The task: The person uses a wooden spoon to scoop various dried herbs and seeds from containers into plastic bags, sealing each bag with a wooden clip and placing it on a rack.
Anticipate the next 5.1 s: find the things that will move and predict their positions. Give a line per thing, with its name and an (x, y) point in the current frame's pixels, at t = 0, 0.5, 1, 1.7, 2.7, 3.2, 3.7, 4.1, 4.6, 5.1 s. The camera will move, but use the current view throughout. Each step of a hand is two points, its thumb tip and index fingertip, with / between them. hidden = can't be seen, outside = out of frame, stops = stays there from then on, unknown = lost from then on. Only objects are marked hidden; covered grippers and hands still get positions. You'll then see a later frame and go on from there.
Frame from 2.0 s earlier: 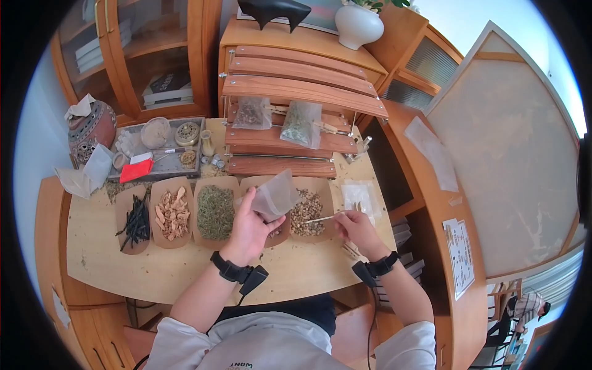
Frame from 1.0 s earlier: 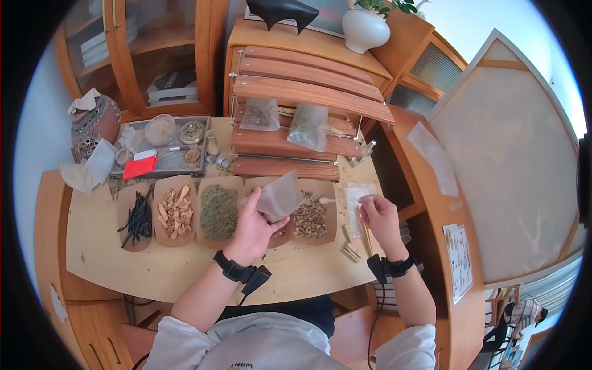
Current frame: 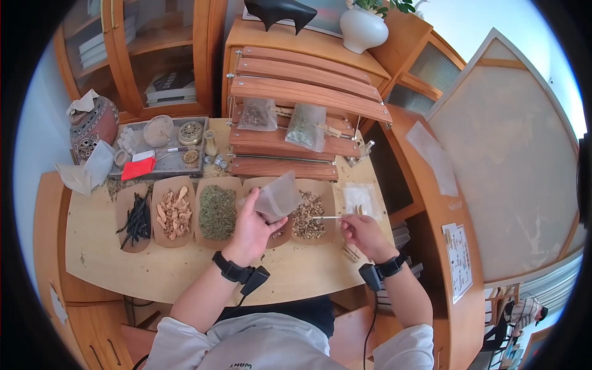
small long-handled spoon: (327, 217) (327, 190) (327, 217) (334, 196) (323, 222) (331, 205) (342, 206) (327, 223) (330, 209) (329, 192)
right hand: (346, 216)/(341, 222) (354, 191)/(346, 196) (343, 215)/(338, 220) (355, 198)/(348, 203) (338, 220)/(334, 227) (353, 206)/(347, 211) (362, 203)/(356, 208) (342, 221)/(338, 228) (352, 209)/(346, 214) (357, 193)/(348, 198)

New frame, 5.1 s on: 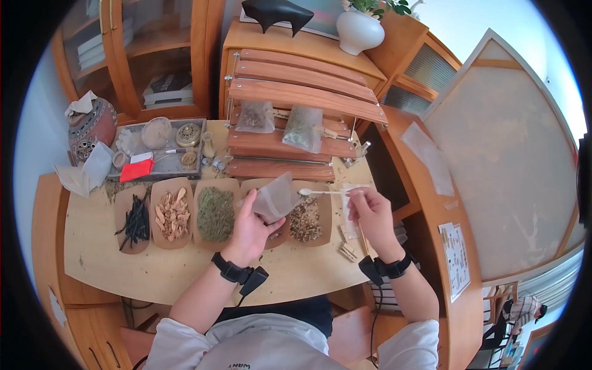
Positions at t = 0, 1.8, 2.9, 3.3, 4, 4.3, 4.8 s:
small long-handled spoon: (326, 192) (325, 219) (326, 195) (323, 230) (321, 237) (343, 217) (321, 231)
right hand: (353, 193)/(345, 199) (343, 216)/(338, 221) (353, 200)/(345, 205) (338, 236)/(339, 233) (343, 237)/(341, 235) (357, 224)/(353, 226) (337, 231)/(333, 240)

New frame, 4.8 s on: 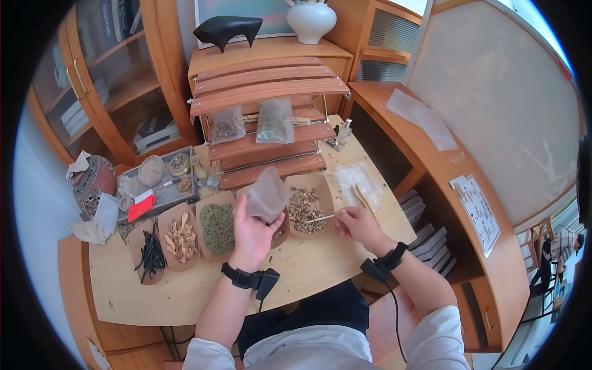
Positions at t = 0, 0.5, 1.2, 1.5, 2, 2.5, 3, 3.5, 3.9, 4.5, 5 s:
small long-handled spoon: (323, 218) (322, 209) (338, 200) (326, 219) (325, 207) (312, 181) (324, 214) (320, 215) (316, 180) (328, 216) (322, 216)
right hand: (338, 214)/(337, 224) (344, 204)/(339, 212) (356, 195)/(353, 200) (343, 213)/(342, 221) (345, 202)/(342, 210) (340, 176)/(335, 184) (341, 209)/(337, 215) (339, 211)/(335, 217) (343, 180)/(338, 187) (344, 209)/(342, 216) (341, 210)/(338, 217)

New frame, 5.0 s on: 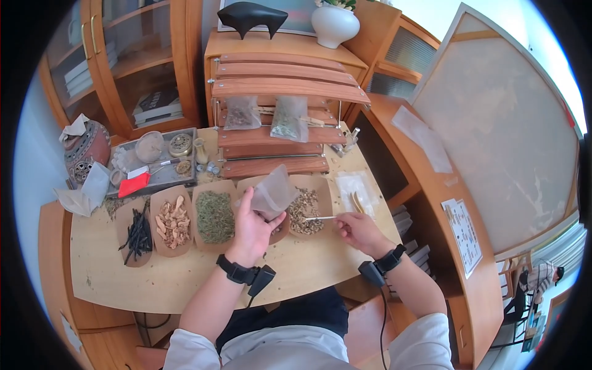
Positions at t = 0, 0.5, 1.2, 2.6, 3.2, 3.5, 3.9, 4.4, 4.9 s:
translucent white sachet bag: (274, 193) (274, 194) (269, 191) (265, 192) (255, 183) (256, 184) (258, 185) (268, 193) (269, 193)
small long-handled spoon: (321, 218) (314, 183) (347, 223) (340, 225) (332, 211) (307, 190) (312, 191) (328, 201) (319, 213)
left hand: (249, 188)/(266, 187) (251, 188)/(267, 187) (244, 190)/(265, 184) (241, 190)/(261, 184) (228, 187)/(249, 178) (228, 187)/(250, 178) (230, 187)/(252, 179) (244, 188)/(261, 186) (246, 188)/(263, 187)
right hand: (341, 215)/(337, 221) (342, 182)/(337, 192) (366, 233)/(360, 240) (363, 233)/(356, 240) (357, 220)/(351, 220) (327, 194)/(326, 190) (330, 197)/(331, 196) (348, 200)/(344, 203) (336, 208)/(334, 216)

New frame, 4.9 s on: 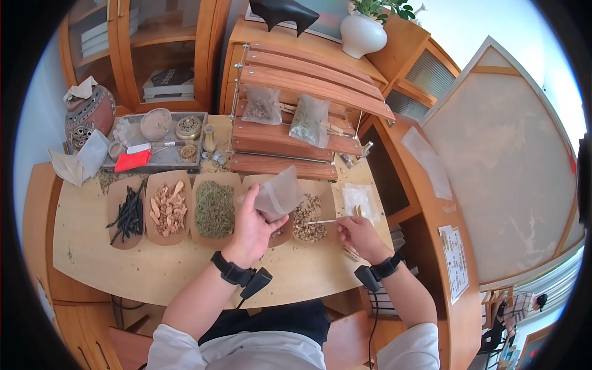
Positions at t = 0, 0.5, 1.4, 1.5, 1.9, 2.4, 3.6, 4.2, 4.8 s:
small long-handled spoon: (323, 222) (335, 205) (325, 223) (334, 216) (324, 223) (334, 200) (327, 218) (324, 223) (334, 196)
right hand: (340, 219)/(338, 227) (354, 207)/(350, 211) (348, 221)/(343, 220) (355, 218)/(350, 218) (342, 221)/(337, 228) (355, 202)/(350, 208) (346, 214)/(345, 211) (340, 220)/(337, 229) (358, 199)/(353, 206)

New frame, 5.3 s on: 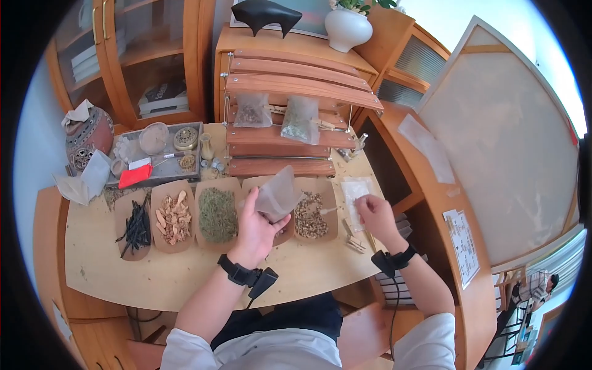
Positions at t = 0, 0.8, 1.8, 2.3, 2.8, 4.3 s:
small long-handled spoon: (338, 208) (330, 205) (324, 223) (326, 215) (335, 189) (322, 187)
right hand: (359, 201)/(354, 205) (351, 203)/(348, 208) (341, 219)/(338, 227) (348, 212)/(343, 217) (363, 188)/(357, 193) (352, 184)/(345, 190)

